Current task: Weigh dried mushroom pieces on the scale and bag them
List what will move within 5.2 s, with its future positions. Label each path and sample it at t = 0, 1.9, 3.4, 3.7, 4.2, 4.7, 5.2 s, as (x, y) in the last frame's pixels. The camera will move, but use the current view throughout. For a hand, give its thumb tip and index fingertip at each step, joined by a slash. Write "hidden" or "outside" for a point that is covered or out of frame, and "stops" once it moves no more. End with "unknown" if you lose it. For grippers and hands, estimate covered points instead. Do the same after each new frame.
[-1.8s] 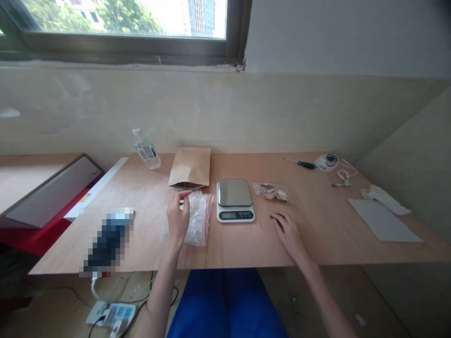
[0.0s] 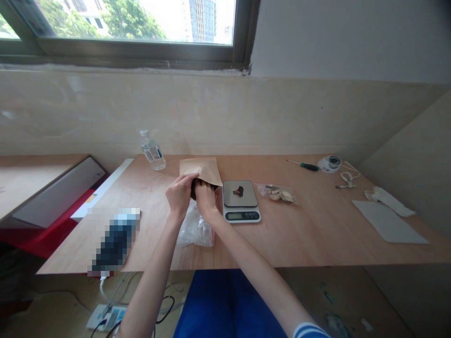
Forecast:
right hand: (200, 187)/(197, 181) (203, 190)/(197, 184) (249, 191)/(247, 188) (249, 187)/(242, 182) (213, 205)/(203, 200) (198, 194)/(196, 185) (198, 204)/(191, 200)

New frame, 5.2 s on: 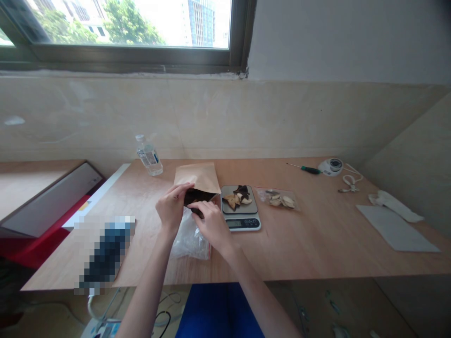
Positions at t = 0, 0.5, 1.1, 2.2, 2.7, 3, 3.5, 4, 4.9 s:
curved brown mushroom piece: (197, 212) (228, 191) stops
smartphone: (108, 254) (108, 254) (108, 254) (109, 258) (115, 267) (110, 275) stops
left hand: (186, 188)/(192, 185) (184, 186)/(189, 182) (176, 210)/(174, 199) (129, 247)/(97, 252) (133, 258)/(98, 269) (148, 249)/(127, 244) (186, 203)/(185, 190) (180, 188)/(185, 184) (179, 189)/(184, 185)
right hand: (194, 213)/(187, 208) (228, 189)/(223, 185) (242, 201)/(245, 188) (257, 208)/(258, 198) (255, 211)/(254, 201) (242, 209)/(238, 201) (199, 220)/(188, 211) (193, 202)/(188, 192) (191, 190)/(189, 182)

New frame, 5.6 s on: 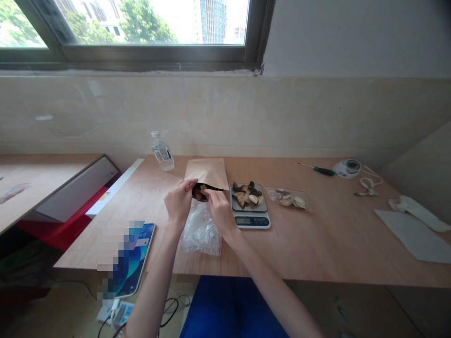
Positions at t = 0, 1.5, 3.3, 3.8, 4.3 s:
dark and cream mushroom piece: (253, 199) (259, 201) hidden hidden (291, 233)
oblong tan mushroom piece: (204, 190) hidden (277, 203) (259, 201) (259, 201)
smartphone: (128, 260) (128, 260) (128, 260) (128, 260) (134, 253)
left hand: (193, 184)/(197, 181) (216, 234)/(221, 219) (148, 247)/(103, 241) unknown
right hand: (211, 198)/(202, 191) (256, 202)/(253, 194) (274, 205)/(270, 200) (285, 218)/(280, 207) (317, 236)/(311, 227)

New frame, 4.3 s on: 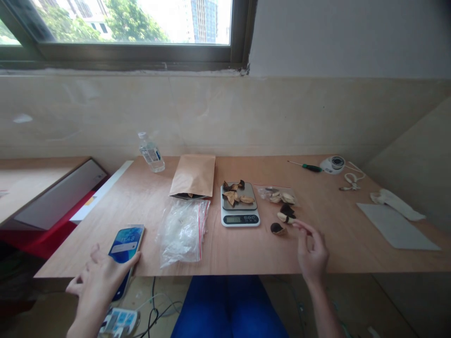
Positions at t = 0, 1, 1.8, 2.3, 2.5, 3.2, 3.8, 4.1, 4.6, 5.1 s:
clear zip bag with red seal: (184, 231) (184, 231) (185, 223) (204, 219) (210, 226) (217, 235) (206, 232) (211, 223) (225, 209) (219, 210)
oblong tan mushroom piece: (247, 200) (247, 200) (247, 200) (247, 200) (247, 200) (247, 200) (247, 200) (245, 200) (236, 190) hidden
left hand: (136, 245)/(94, 243) (204, 231)/(198, 224) (196, 233)/(194, 223) (214, 240)/(214, 221) (214, 240)/(219, 227) (214, 241)/(218, 239) (188, 236)/(188, 240) (202, 222)/(202, 224) (218, 208)/(218, 212) (209, 210)/(209, 215)
right hand: (302, 231)/(297, 223) (280, 231)/(280, 222) (204, 226)/(204, 219) (217, 228)/(208, 222) (218, 231)/(213, 232) (222, 239)/(225, 239) (234, 230)/(234, 234) (247, 206)/(246, 202) (242, 191)/(240, 187) (232, 201)/(229, 195)

